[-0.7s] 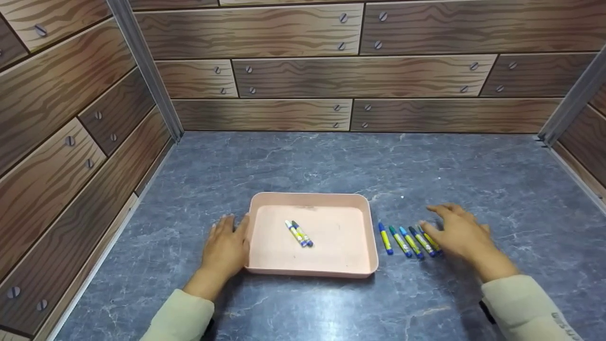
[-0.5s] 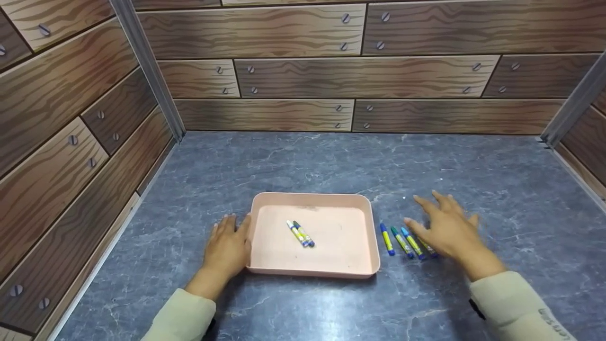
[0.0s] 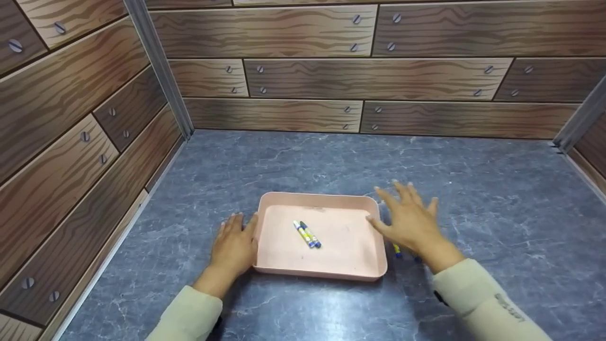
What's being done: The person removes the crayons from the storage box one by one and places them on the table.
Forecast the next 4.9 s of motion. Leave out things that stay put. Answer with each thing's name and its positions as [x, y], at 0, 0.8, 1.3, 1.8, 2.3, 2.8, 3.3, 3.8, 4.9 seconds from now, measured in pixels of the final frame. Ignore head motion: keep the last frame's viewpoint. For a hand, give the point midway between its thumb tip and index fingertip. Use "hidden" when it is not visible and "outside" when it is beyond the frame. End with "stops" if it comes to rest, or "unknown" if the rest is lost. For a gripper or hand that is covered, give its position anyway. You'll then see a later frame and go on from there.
dark green crayon with yellow wrapper: [311, 234] [311, 234] [311, 234] [311, 234] [310, 234] [317, 222] [363, 209] [417, 214] [447, 243]
right hand: [378, 205] [330, 214] [318, 222] [317, 231] [319, 238] [326, 225] [368, 208] [423, 217] [452, 236]

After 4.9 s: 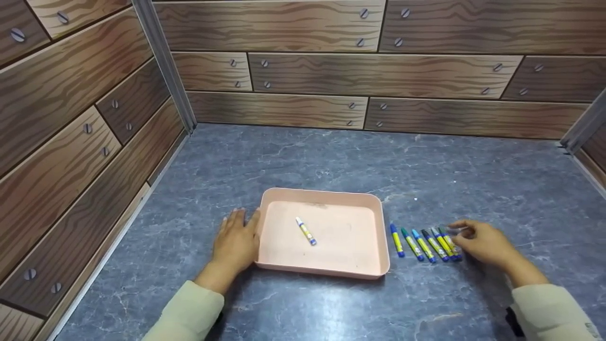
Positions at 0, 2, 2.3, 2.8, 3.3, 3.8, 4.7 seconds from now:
white crayon with yellow wrapper: [306, 231] [306, 231] [306, 231] [306, 231] [305, 230] [304, 225] [343, 195]
right hand: [455, 235] [329, 211] [317, 219] [312, 229] [315, 234] [313, 229] [353, 203]

